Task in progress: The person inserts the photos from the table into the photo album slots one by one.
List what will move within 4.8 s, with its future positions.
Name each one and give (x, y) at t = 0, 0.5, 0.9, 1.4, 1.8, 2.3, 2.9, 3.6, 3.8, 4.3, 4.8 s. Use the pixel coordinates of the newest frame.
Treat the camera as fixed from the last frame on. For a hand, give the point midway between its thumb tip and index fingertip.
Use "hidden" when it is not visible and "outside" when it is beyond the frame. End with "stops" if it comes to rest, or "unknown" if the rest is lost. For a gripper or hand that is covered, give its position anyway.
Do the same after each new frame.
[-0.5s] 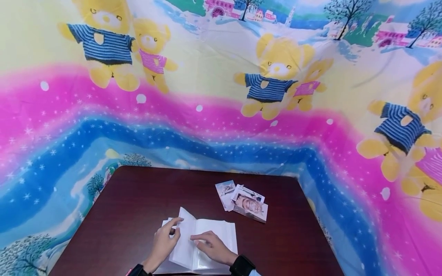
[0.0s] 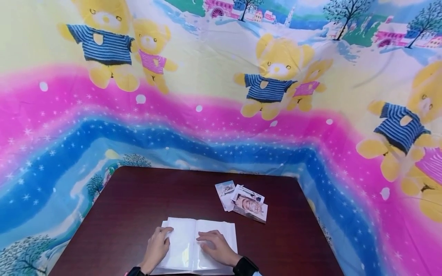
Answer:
smiling face portrait photo: (251, 207) (251, 207) (251, 207) (250, 207) (250, 207) (250, 207) (250, 205) (240, 200) (233, 205) (220, 230) (215, 225)
left hand: (170, 236) (186, 243) (206, 250) (207, 253) (207, 252) (206, 252) (206, 252) (204, 240) (202, 233) (205, 235) (202, 233)
right hand: (199, 243) (209, 238) (231, 221) (263, 215) (264, 216) (265, 218) (265, 210) (253, 199) (246, 200) (229, 215) (226, 216)

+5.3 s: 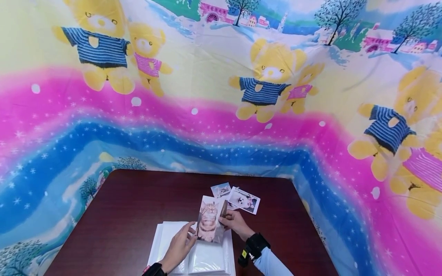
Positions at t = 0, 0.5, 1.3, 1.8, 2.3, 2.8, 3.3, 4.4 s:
smiling face portrait photo: (211, 219) (214, 203) (215, 200) (210, 206) (209, 208) (207, 215) (205, 222) (205, 236)
left hand: (196, 231) (204, 242) (205, 244) (206, 244) (205, 244) (205, 244) (204, 260) (204, 262)
right hand: (219, 218) (222, 204) (221, 200) (218, 206) (217, 206) (215, 199) (211, 204) (210, 217)

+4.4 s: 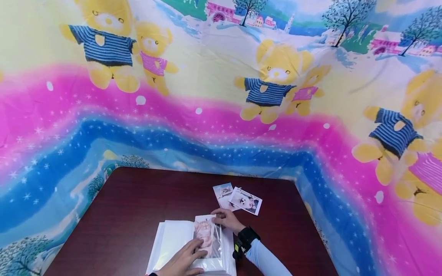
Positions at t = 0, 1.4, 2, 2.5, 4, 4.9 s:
smiling face portrait photo: (207, 237) (205, 243) (188, 225) hidden hidden hidden
left hand: (205, 263) (205, 249) (189, 223) (173, 228) (202, 250) (207, 256)
right hand: (212, 218) (212, 216) (191, 233) (184, 249) (240, 214) (258, 212)

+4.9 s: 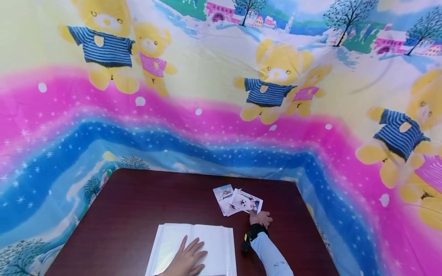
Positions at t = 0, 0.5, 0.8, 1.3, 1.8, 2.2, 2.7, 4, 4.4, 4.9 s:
white-bordered dog photo: (247, 202) (246, 203) (245, 202) (241, 201) (226, 224) (218, 236) (208, 239) (218, 205) stops
left hand: (206, 259) (206, 260) (206, 260) (206, 259) (206, 251) (200, 244) (198, 244) (208, 245) stops
right hand: (259, 214) (257, 215) (258, 211) (257, 207) (242, 214) (230, 219) (219, 220) (223, 204) (220, 205) (222, 209)

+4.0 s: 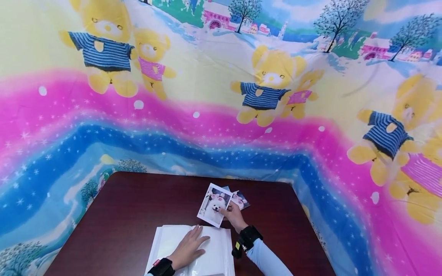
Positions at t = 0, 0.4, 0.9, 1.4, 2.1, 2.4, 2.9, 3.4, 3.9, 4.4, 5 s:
white-bordered dog photo: (215, 205) (213, 203) (215, 207) (211, 211) (208, 214) (208, 214) (207, 219) (207, 225) (207, 235) (206, 244) (207, 248)
left hand: (207, 245) (205, 247) (205, 248) (205, 248) (206, 254) (204, 266) stops
right hand: (221, 205) (218, 206) (220, 210) (217, 211) (217, 200) (216, 198) (215, 206) (214, 210) (212, 217) (210, 224) (212, 228)

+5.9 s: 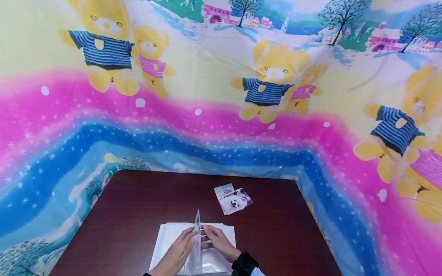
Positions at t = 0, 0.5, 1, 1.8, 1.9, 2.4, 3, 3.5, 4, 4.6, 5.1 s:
borderless white dog photo: (236, 202) (236, 202) (236, 202) (236, 202) (236, 202) (235, 201) (236, 201) (234, 200) (231, 198) (221, 220) (212, 235)
left hand: (195, 237) (179, 227) (172, 245) (208, 259) (210, 260) (210, 260) (210, 260) (210, 260) (208, 261) (203, 241) (201, 244)
right hand: (200, 229) (183, 246) (190, 252) (223, 221) (234, 212) (245, 202) (245, 203) (249, 200) (243, 199) (234, 209) (223, 220)

